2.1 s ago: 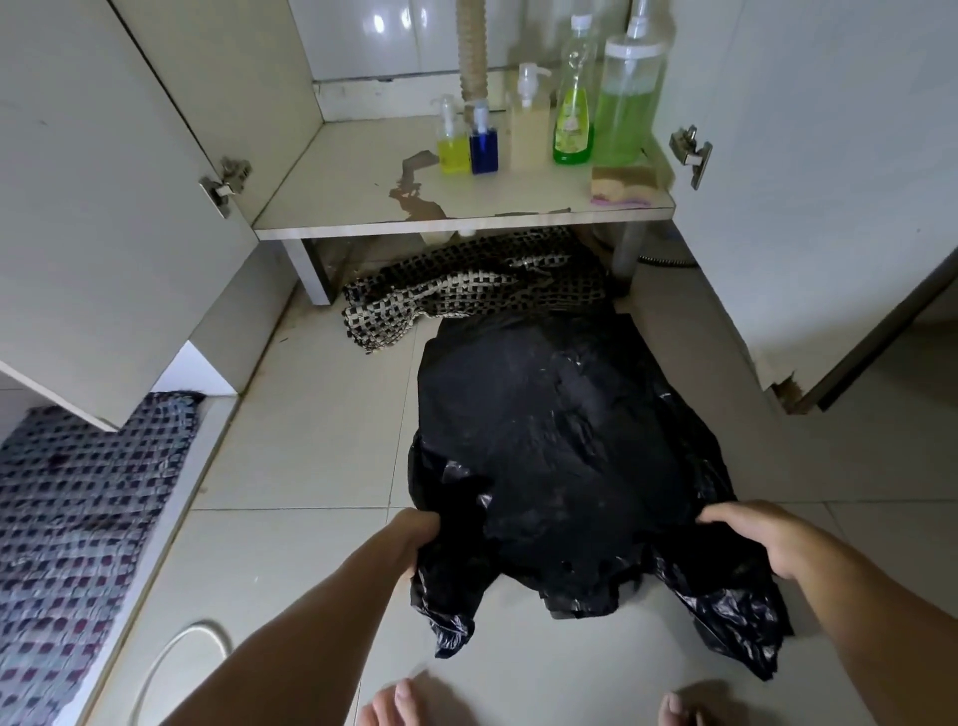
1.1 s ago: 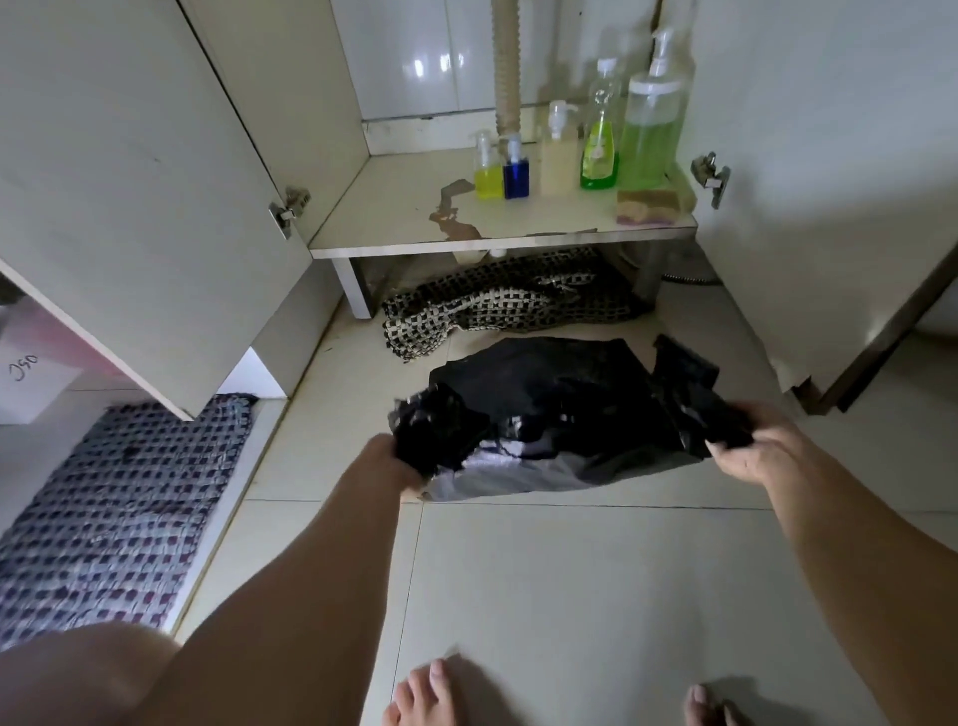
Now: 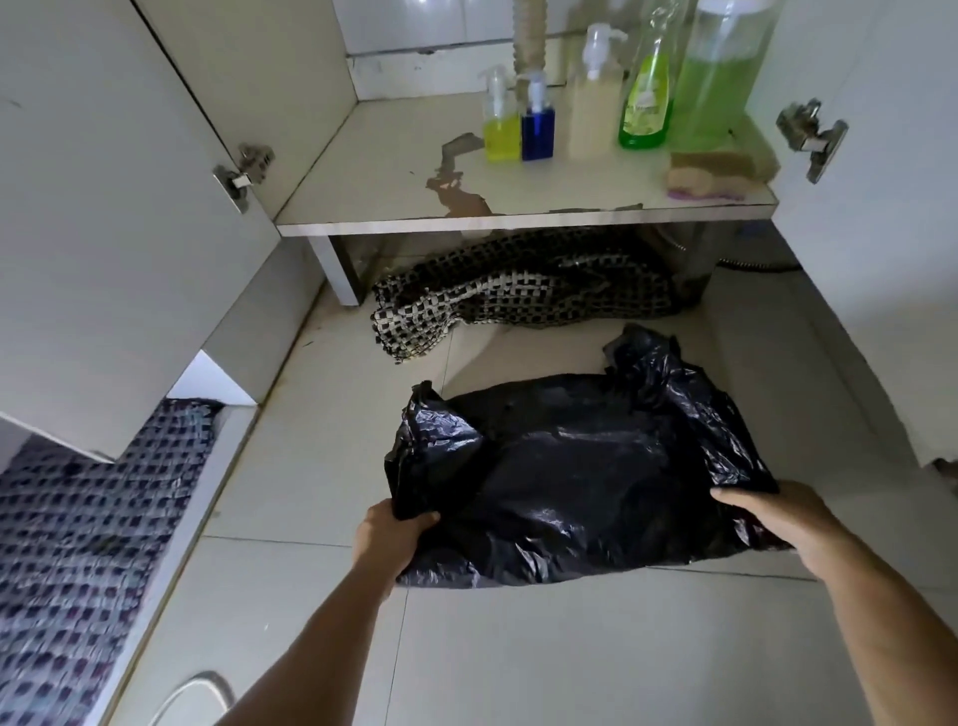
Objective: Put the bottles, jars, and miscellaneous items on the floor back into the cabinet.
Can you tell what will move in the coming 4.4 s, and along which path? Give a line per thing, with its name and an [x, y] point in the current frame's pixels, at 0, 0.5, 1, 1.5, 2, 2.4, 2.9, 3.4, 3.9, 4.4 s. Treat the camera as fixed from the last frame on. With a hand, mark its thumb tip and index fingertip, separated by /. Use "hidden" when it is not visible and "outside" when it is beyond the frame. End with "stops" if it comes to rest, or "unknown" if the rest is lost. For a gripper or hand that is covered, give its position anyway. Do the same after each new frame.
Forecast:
black plastic bag: [576, 479] [596, 551] [560, 504] [430, 529] [504, 529] [502, 534] [503, 454] [409, 230] [327, 72] [351, 117]
left hand: [438, 514]/[420, 514] [558, 549]/[536, 505] [626, 555]/[609, 527] [365, 548]/[363, 552] [485, 542]/[435, 512] [478, 565]/[396, 567] [470, 509]/[459, 489] [380, 300]/[371, 279] [307, 150]/[302, 134] [317, 136]/[286, 107]
right hand: [706, 495]/[735, 500] [735, 597]/[779, 603] [691, 508]/[703, 513] [444, 619]/[435, 582] [497, 645]/[460, 599] [584, 569]/[601, 569] [561, 480]/[558, 471] [464, 269]/[462, 263] [393, 115]/[405, 123] [401, 156]/[425, 144]

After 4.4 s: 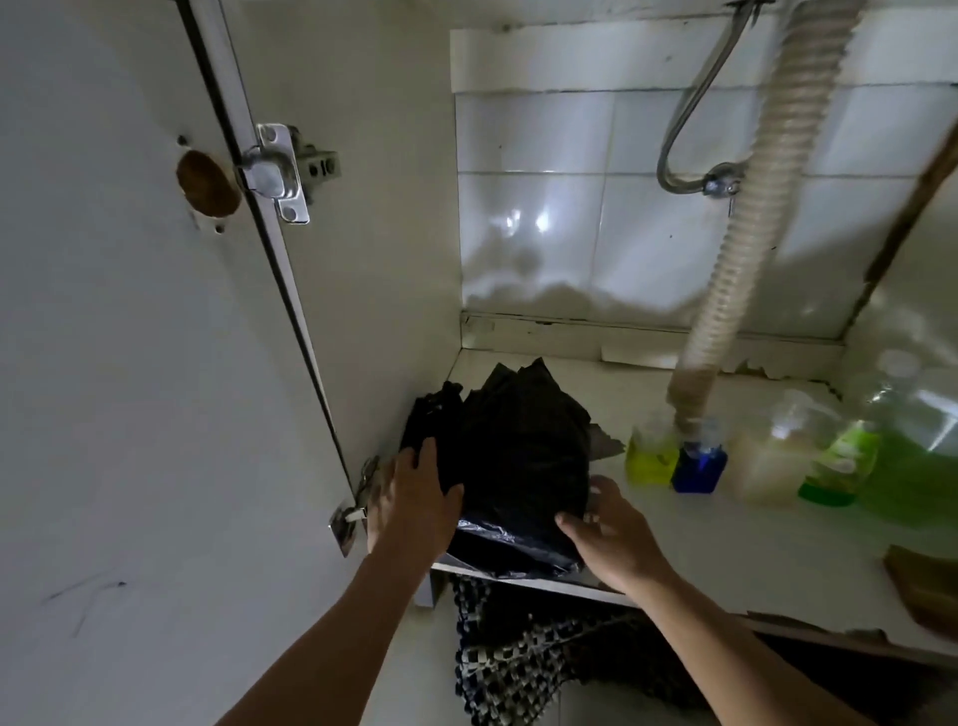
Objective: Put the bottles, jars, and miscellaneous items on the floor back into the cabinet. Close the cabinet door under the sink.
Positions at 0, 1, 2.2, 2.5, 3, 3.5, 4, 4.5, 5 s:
black plastic bag: [509, 467] [487, 458] [460, 585] [460, 585] [460, 585] hidden hidden hidden hidden
light wood-grain cabinet door: [135, 389] [135, 389] [135, 389] [196, 416] [274, 446] [455, 388] [501, 341] [495, 322] [495, 326]
left hand: [460, 475]/[426, 429] [443, 530]/[422, 505] outside unknown
right hand: [557, 510]/[577, 481] [516, 542]/[510, 495] outside unknown

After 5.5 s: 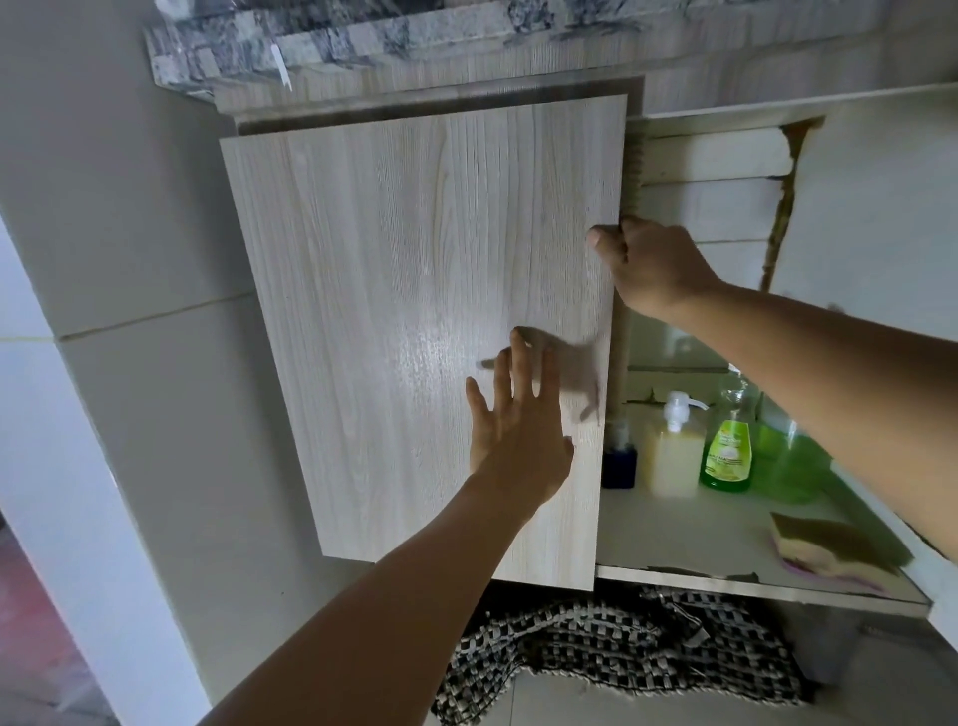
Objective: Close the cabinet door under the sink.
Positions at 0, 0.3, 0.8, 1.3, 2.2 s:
light wood-grain cabinet door: [437, 344] [435, 350] [439, 390] stops
left hand: [571, 430]/[546, 338] [576, 431]/[550, 341] outside unknown
right hand: [593, 222]/[603, 250] [595, 235]/[606, 265] outside unknown

